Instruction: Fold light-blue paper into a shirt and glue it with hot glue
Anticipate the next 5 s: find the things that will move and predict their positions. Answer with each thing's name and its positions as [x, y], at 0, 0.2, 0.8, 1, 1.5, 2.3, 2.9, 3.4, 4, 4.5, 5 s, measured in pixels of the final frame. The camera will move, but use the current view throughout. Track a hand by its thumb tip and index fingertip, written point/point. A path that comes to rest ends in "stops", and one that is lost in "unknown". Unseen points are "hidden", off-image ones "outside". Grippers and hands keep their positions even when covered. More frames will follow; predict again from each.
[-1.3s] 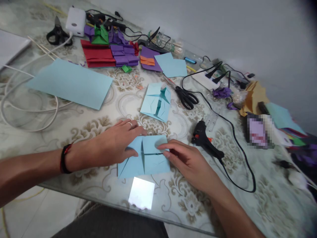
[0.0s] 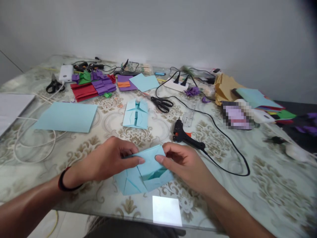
folded light-blue paper: [143, 171] [138, 175] [137, 178] [134, 182] [134, 189] [140, 177] [142, 185] [144, 179] [144, 172] [146, 177] [144, 180]
left hand: [144, 160]/[137, 165] [141, 163]/[134, 172] [140, 164]/[131, 173] [143, 164]/[133, 174] [143, 170]/[129, 179] [142, 164]/[135, 169] [139, 167]/[121, 175] [138, 169]/[128, 173] [134, 164]/[127, 168] [139, 167]/[149, 167] [139, 166]/[143, 170]
right hand: [155, 156]/[167, 164] [150, 158]/[163, 167] [147, 157]/[162, 167] [144, 161]/[160, 169] [143, 162]/[144, 166] [147, 163]/[160, 172] [148, 162]/[159, 170] [145, 171]/[158, 176] [150, 166]/[159, 176] [147, 168]/[151, 176] [147, 170]/[151, 179]

